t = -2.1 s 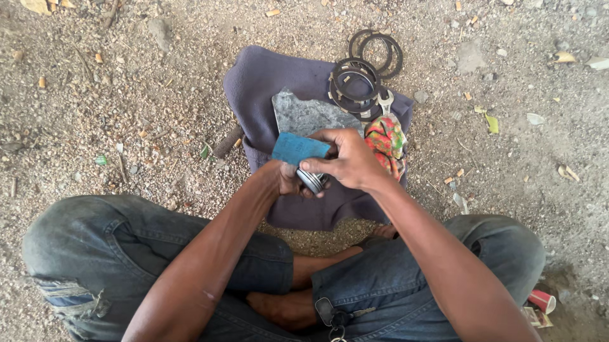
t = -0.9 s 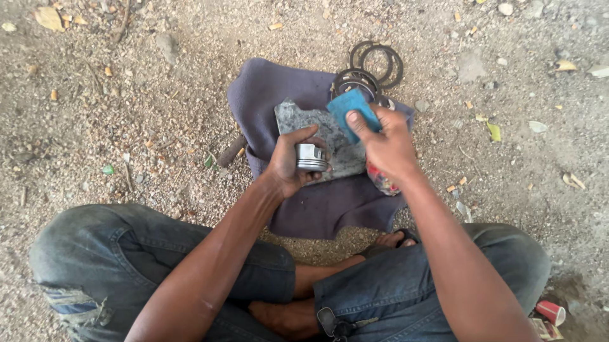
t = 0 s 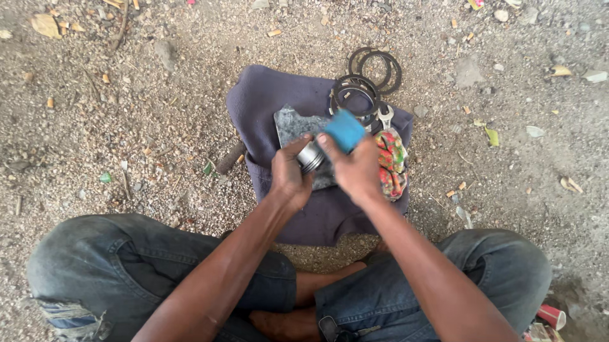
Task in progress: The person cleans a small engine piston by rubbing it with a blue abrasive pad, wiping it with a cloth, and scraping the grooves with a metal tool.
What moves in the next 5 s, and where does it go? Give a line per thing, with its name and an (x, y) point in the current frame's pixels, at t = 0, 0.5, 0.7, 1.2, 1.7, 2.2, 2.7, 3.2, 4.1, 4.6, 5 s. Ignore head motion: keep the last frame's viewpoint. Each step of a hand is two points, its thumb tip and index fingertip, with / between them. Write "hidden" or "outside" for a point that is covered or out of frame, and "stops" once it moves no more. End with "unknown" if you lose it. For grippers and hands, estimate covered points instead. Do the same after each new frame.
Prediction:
blue abrasive pad with brown back: (343, 131) (341, 141) (340, 142) (342, 144) (340, 144) (344, 147) (343, 147) (342, 145) (340, 149) (342, 148) (348, 146)
left hand: (304, 136)/(314, 134) (308, 137)/(304, 127) (307, 141)/(305, 132) (309, 145)/(304, 139) (307, 140)/(303, 138) (311, 146)/(307, 139) (310, 143)/(306, 137) (313, 143)/(312, 137) stops
right hand: (321, 139)/(328, 137) (318, 149)/(320, 144) (316, 151)/(321, 146) (317, 151)/(324, 150) (315, 153)/(321, 147) (318, 157)/(323, 148) (318, 157)/(326, 148) (316, 154)/(323, 148) (316, 160)/(323, 152) (317, 157)/(322, 151) (320, 153)/(325, 147)

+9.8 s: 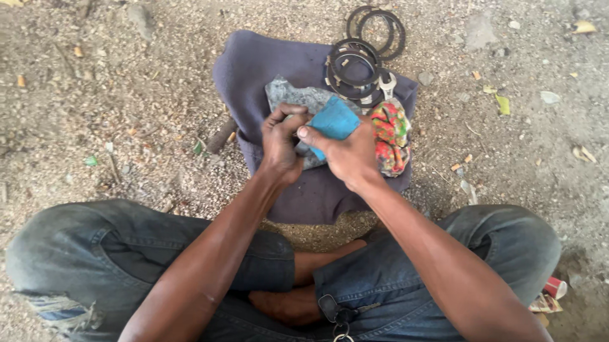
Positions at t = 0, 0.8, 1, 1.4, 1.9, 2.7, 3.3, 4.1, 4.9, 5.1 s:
small silver engine piston: (302, 143) (302, 144) (303, 144) (301, 146) (305, 144) (311, 158) stops
blue abrasive pad with brown back: (333, 122) (337, 124) (340, 124) (333, 125) (345, 110) (323, 117) (317, 121) (317, 117) (324, 108) (317, 116)
left hand: (306, 117)/(302, 110) (306, 119)/(301, 110) (304, 121)/(300, 112) (304, 121)/(301, 114) (305, 118)/(314, 118) (306, 122)/(326, 134) stops
right hand: (304, 134)/(313, 127) (307, 132)/(312, 127) (311, 130)/(317, 126) (306, 136)/(313, 127) (321, 126)/(325, 116) (304, 133)/(314, 131) (303, 141)/(312, 136) (304, 129)/(313, 120) (314, 124)/(310, 128) (304, 132)/(307, 122)

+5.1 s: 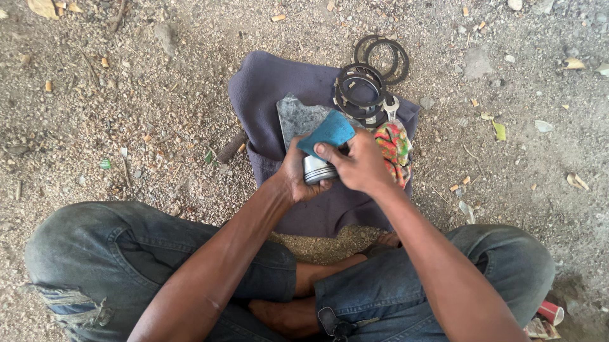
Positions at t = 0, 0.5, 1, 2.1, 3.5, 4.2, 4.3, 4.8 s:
small silver engine piston: (320, 169) (325, 175) (307, 157) (280, 160) (304, 172) (308, 155) (307, 151) (298, 159)
blue abrasive pad with brown back: (328, 134) (344, 115) (354, 168) (366, 150) stops
red floral cloth: (394, 153) (394, 153) (394, 153) (400, 181) (320, 208) (331, 199) (327, 196) (304, 191)
left hand: (311, 133)/(333, 150) (319, 130)/(343, 157) (292, 122)/(318, 116) (261, 120)/(285, 134) (299, 124)/(310, 136) (307, 133)/(319, 133) (306, 137)/(315, 134) (302, 145)/(315, 152)
right hand: (315, 148)/(318, 139) (334, 126)/(342, 126) (361, 174)/(373, 159) (399, 152)/(383, 129) (317, 217)/(322, 189) (319, 176)/(311, 176) (314, 184)/(305, 176) (326, 181)/(322, 177)

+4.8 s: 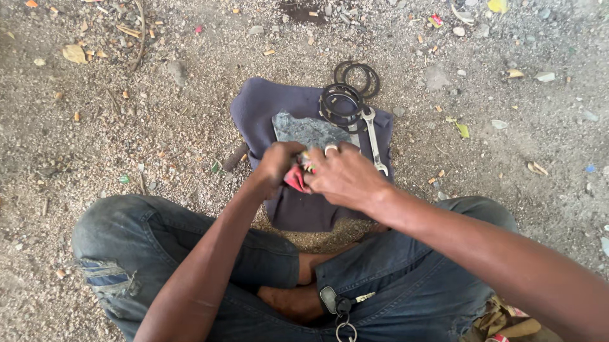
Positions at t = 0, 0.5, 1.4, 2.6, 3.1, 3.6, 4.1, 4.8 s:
small silver engine piston: (297, 163) (294, 159) (310, 162) (310, 160) (311, 159) (307, 162) stops
red floral cloth: (300, 176) (313, 155) (319, 171) (374, 170) stops
left hand: (299, 151)/(310, 158) (292, 137)/(312, 144) (305, 133)/(315, 147) (297, 139)/(316, 144) (299, 139)/(317, 146) (291, 136)/(314, 147) stops
right hand: (319, 175)/(316, 174) (319, 181)/(327, 163) (322, 180)/(322, 178) (312, 174)/(313, 160) (312, 171)/(315, 158) (310, 168)/(311, 157) (308, 169)/(311, 161) (306, 170)/(310, 165)

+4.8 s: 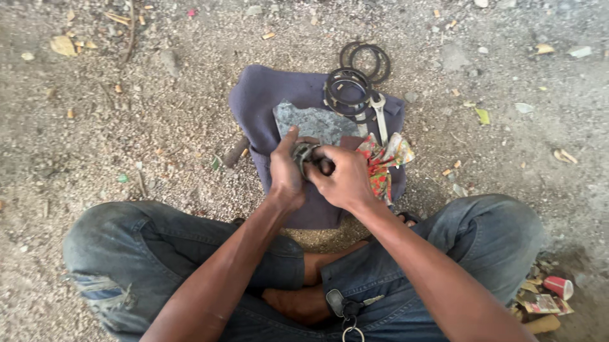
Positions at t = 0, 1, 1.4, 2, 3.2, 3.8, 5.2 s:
small silver engine piston: (306, 158) (303, 158) (306, 161) (314, 175) (315, 164) (312, 158) (301, 154)
left hand: (292, 129)/(316, 143) (290, 125)/(319, 145) (294, 132)/(320, 147) (318, 154)/(323, 162) (343, 168)/(331, 170) (334, 159)/(332, 163) (288, 134)/(314, 133)
right hand: (308, 166)/(312, 160) (359, 141)/(363, 132) (350, 151)/(353, 142) (321, 198)/(322, 198) (313, 200)/(312, 200) (312, 197)/(312, 197) (370, 158)/(381, 146)

